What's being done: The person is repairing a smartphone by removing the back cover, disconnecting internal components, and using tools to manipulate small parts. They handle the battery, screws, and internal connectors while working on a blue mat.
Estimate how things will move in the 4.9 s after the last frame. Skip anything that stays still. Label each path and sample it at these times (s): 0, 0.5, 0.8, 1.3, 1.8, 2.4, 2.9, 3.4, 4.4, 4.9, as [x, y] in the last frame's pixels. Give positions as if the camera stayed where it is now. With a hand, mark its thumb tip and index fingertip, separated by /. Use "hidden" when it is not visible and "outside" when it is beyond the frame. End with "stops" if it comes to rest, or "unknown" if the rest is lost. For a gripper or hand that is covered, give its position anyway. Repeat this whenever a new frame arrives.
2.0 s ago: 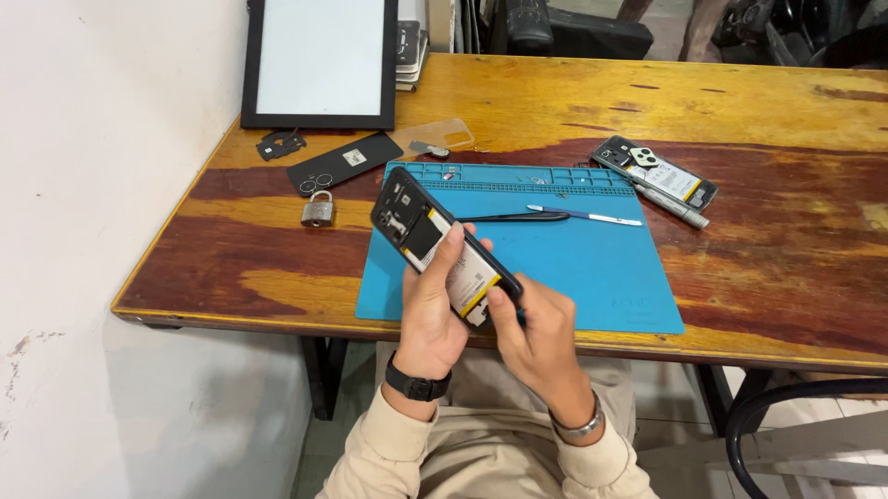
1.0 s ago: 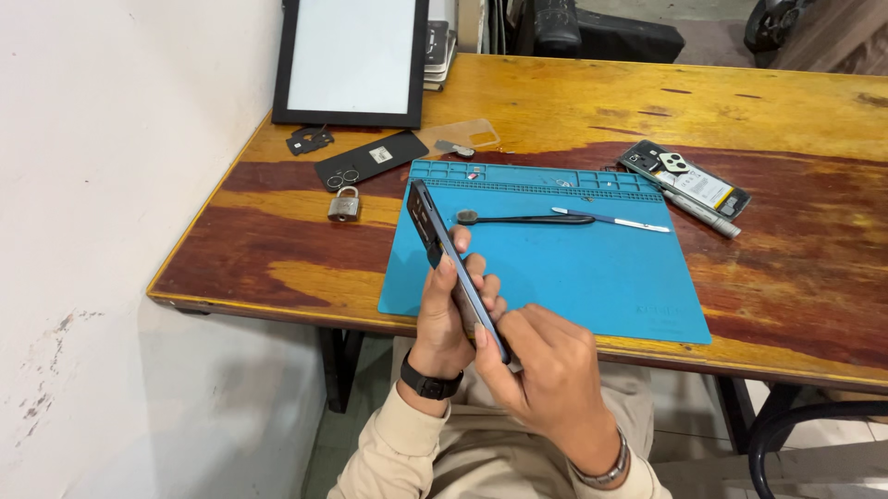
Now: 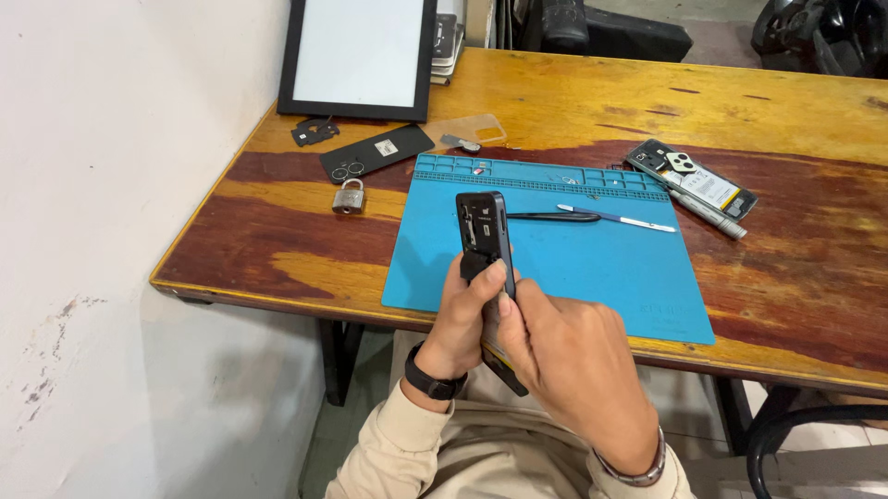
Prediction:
black smartphone with back cover removed: [491, 288] [494, 290] [493, 292] [491, 298] [498, 288] [535, 286] [533, 320] [512, 270] [526, 270] [527, 270]
left hand: [499, 268]/[506, 271] [486, 261]/[509, 257] [487, 265]/[510, 255] [474, 276]/[516, 259] [493, 257]/[505, 260] [506, 281]/[481, 209] [500, 311]/[487, 266] [456, 234]/[449, 226] [454, 290]/[477, 268] [461, 295]/[470, 272]
right hand: [501, 303]/[526, 323] [501, 263]/[528, 285] [496, 265]/[525, 284] [489, 273]/[501, 259] [500, 273]/[514, 267] [542, 236]/[533, 253] [540, 359]/[476, 278] [557, 279]/[544, 253] [574, 307]/[557, 275] [580, 315]/[551, 283]

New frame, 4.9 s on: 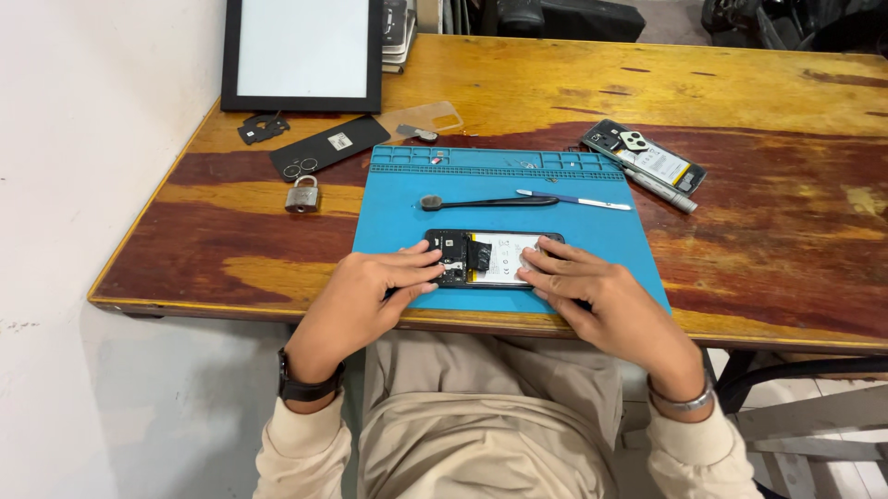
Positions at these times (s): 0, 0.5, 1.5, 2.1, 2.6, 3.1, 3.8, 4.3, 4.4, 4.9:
silver precision screwdriver: [655, 187] [655, 187] [660, 194] [655, 197] [659, 194] [659, 192] [595, 164] [593, 161] [593, 161] [601, 161]
left hand: [429, 288]/[437, 265] [479, 203]/[471, 180] [541, 182]/[539, 181] [537, 174]/[532, 173] [536, 175]/[534, 173] [546, 187]/[538, 183] [514, 119]/[509, 144] [516, 124]/[512, 147] stops
right hand: [549, 301]/[519, 271] [632, 184]/[658, 168] [641, 185]/[640, 173] [637, 188]/[638, 177] [628, 185]/[632, 176] [627, 185]/[631, 177] [557, 156]/[558, 143] stops

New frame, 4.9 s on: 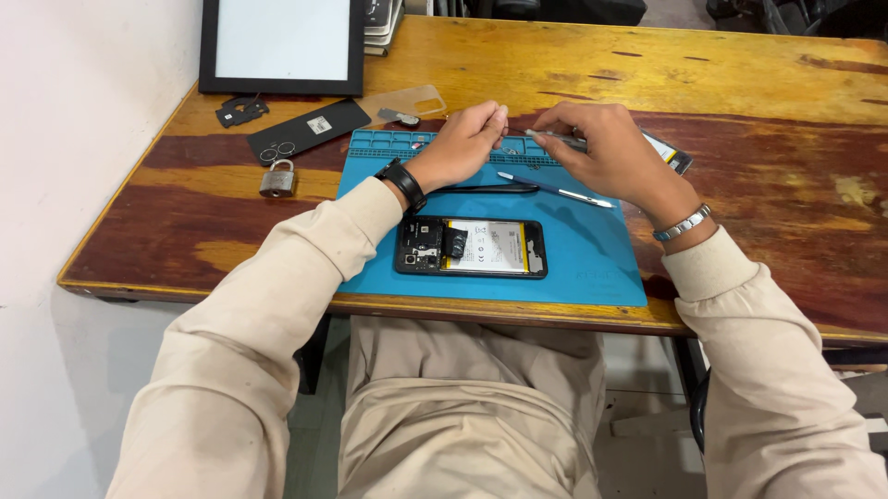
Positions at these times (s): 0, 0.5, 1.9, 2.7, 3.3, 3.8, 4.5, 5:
silver precision screwdriver: [569, 141] [575, 144] [592, 200] [577, 195] [557, 191] [543, 188] [540, 186] [533, 183]
left hand: [506, 111]/[500, 135] [515, 122]/[502, 136] [524, 203]/[530, 222] [504, 251]/[520, 236] [487, 210]/[508, 212] [518, 205]/[532, 164] [498, 187]/[505, 173] [471, 162]/[492, 152]
right hand: [538, 143]/[539, 129] [544, 147]/[542, 132] [571, 210]/[564, 207] [559, 216]/[552, 206] [507, 196]/[504, 201] [469, 136]/[500, 148] [498, 160]/[529, 167] [494, 143]/[489, 173]

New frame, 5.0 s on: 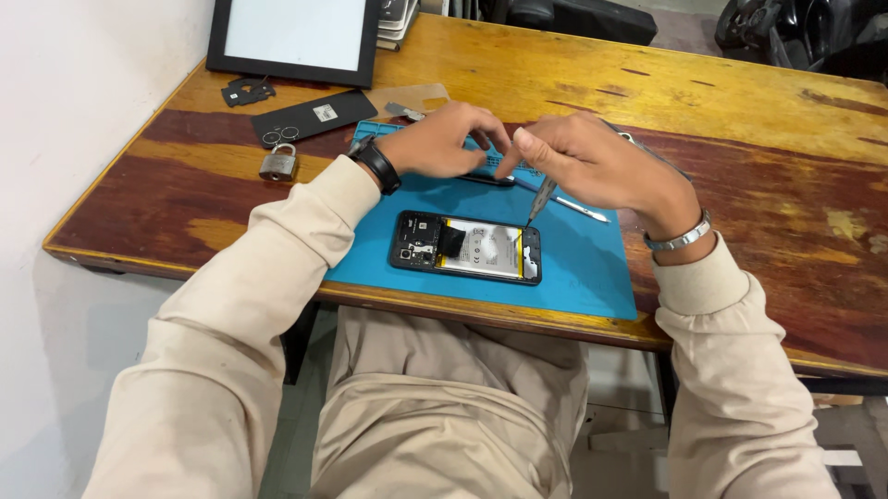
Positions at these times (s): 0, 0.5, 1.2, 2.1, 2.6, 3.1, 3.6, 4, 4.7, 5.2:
silver precision screwdriver: [548, 184] [546, 187] [546, 182] [548, 183] [547, 180] [550, 183] [596, 106] [586, 110] [588, 110] [596, 114]
black cleaning brush: [479, 177] [479, 177] hidden [417, 173] [444, 180] [471, 187] stops
left hand: [483, 161]/[504, 153] [496, 171]/[507, 151] [520, 179]/[529, 160] [522, 173]/[523, 170] [528, 150]/[519, 125] [531, 111]/[514, 136] [527, 107]/[519, 131] [528, 108]/[522, 131] [531, 109]/[524, 132] [543, 128]/[540, 142]
right hand: [515, 141]/[504, 171] [511, 153]/[514, 174] [508, 148]/[511, 161] [504, 169]/[524, 180] [501, 174]/[516, 181] [511, 174]/[527, 173] [580, 71]/[587, 82] [569, 80]/[583, 89] [569, 83]/[584, 93] [578, 75]/[590, 87]

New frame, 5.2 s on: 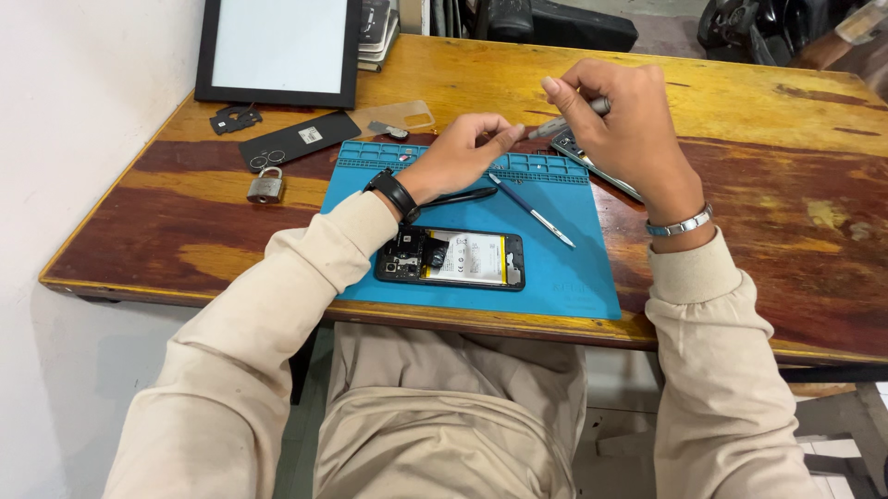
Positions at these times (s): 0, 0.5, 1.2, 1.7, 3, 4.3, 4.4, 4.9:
silver precision screwdriver: [568, 119] [568, 162] [530, 212] [536, 222] hidden [554, 243] [556, 243] [566, 233]
left hand: [520, 134]/[519, 148] [519, 200]/[523, 224] [500, 279]/[508, 273] [495, 289]/[508, 272] [497, 313]/[502, 274] [497, 297]/[491, 276] [492, 247]/[485, 223] [502, 176]/[508, 171]
right hand: [547, 82]/[560, 93] [537, 135]/[547, 145] [485, 202]/[500, 200] [494, 215]/[503, 209] [505, 254]/[530, 257] [558, 194]/[528, 223] [553, 195]/[537, 216] [573, 189]/[540, 213]

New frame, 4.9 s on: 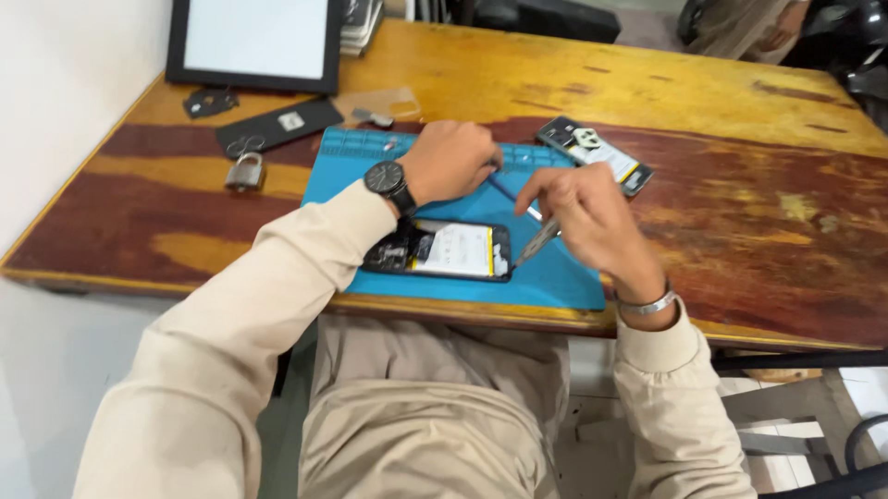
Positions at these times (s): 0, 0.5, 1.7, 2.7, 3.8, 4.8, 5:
silver precision screwdriver: [549, 229] [538, 231] [538, 231] [563, 236] [529, 286] [531, 283] [561, 277]
blue and silver pen-shaped tool: [523, 202] [523, 202] [506, 209] [491, 201] stops
left hand: [487, 175]/[493, 170] [492, 171]/[488, 172] [503, 181]/[499, 178] [418, 195]/[431, 203] [444, 277]/[441, 265] [452, 274]/[449, 262] [473, 275]/[472, 261]
right hand: [556, 186]/[524, 211] [539, 172]/[519, 209] [540, 168]/[522, 205] [630, 196]/[563, 229] [584, 263]/[540, 269] [579, 266]/[546, 264] [593, 229]/[567, 252]

